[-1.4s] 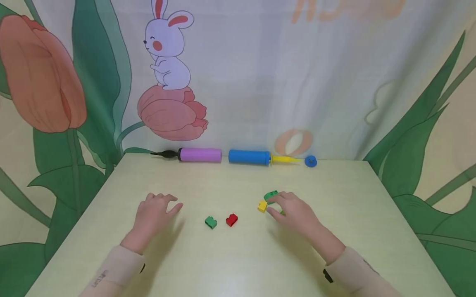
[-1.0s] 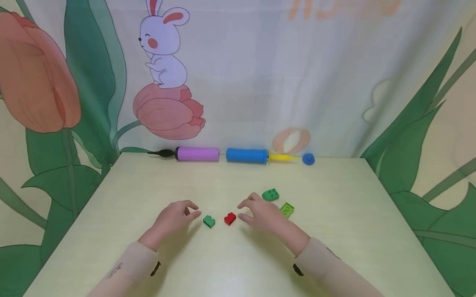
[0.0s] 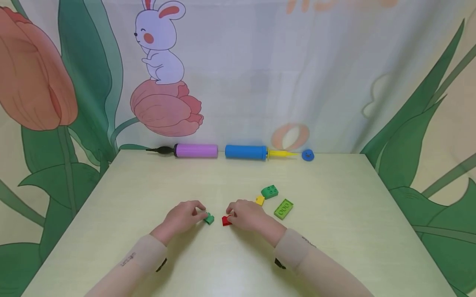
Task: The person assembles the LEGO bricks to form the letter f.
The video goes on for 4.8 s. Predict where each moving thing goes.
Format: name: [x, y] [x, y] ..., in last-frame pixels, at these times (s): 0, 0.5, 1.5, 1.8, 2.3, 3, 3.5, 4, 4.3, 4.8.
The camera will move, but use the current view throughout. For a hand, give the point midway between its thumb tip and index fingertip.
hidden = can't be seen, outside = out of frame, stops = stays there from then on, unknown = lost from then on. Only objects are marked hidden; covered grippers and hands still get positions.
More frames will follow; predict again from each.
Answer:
red LEGO brick: [226, 220] [226, 221] [228, 223] [228, 224] [228, 224] [227, 211] [218, 210] [213, 213] stops
left hand: [210, 208] [211, 210] [206, 216] [206, 219] [205, 218] [213, 213] stops
right hand: [228, 212] [229, 214] [230, 220] [230, 221] [231, 220] [228, 208] [221, 207] [217, 210] stops

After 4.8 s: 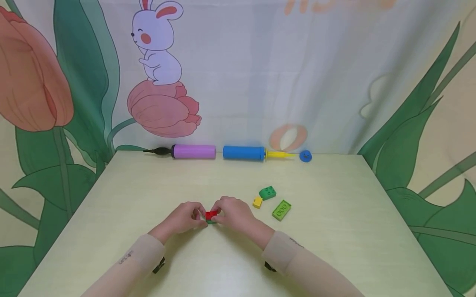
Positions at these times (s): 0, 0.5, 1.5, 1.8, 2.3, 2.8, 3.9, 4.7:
right hand: [214, 212] [214, 212] [213, 213] [213, 213] [214, 213] [213, 214] [217, 212] [225, 211]

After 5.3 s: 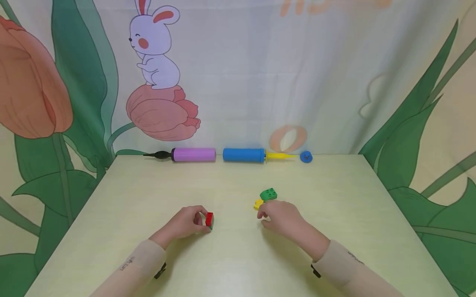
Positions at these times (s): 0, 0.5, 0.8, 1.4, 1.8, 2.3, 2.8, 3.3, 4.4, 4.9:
long lime green LEGO brick: [281, 215] [280, 217] [280, 216] [279, 214] [281, 209] [275, 206] [260, 201] [255, 202] [240, 201] [226, 205]
right hand: [258, 216] [274, 215] [275, 213] [276, 207] [277, 206] [271, 202] [259, 196] [254, 199] [242, 198] [228, 202]

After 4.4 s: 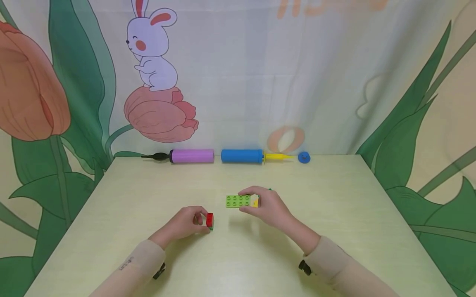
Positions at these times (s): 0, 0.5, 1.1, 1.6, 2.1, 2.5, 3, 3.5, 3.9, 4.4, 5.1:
long lime green LEGO brick: [238, 201] [225, 206] [213, 214] stops
right hand: [240, 198] [226, 202] [216, 209] [215, 210] [216, 212] [216, 212] [215, 212] [216, 212] [216, 212] [216, 212] [235, 203]

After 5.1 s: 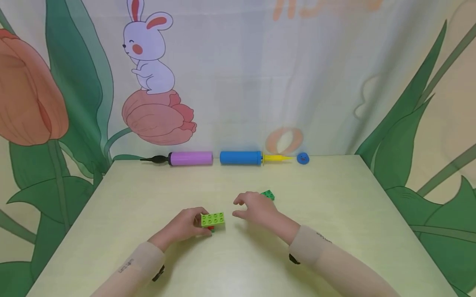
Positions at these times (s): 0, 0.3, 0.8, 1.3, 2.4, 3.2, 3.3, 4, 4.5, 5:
yellow LEGO brick: [255, 207] [255, 207] [255, 206] [255, 206] [236, 203] [221, 210] [220, 210] [212, 211] stops
right hand: [234, 205] [250, 204] [253, 202] [252, 202] [236, 199] [222, 207] [221, 207] [214, 208] stops

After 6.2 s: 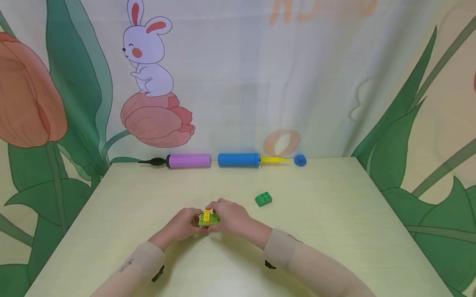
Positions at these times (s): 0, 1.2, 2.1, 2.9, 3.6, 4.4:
wide green LEGO brick: [263, 199] [263, 198] [252, 204] [244, 201] [227, 208] [212, 213]
right hand: [211, 214] [262, 196] [251, 202] [246, 198] [228, 205] [214, 209]

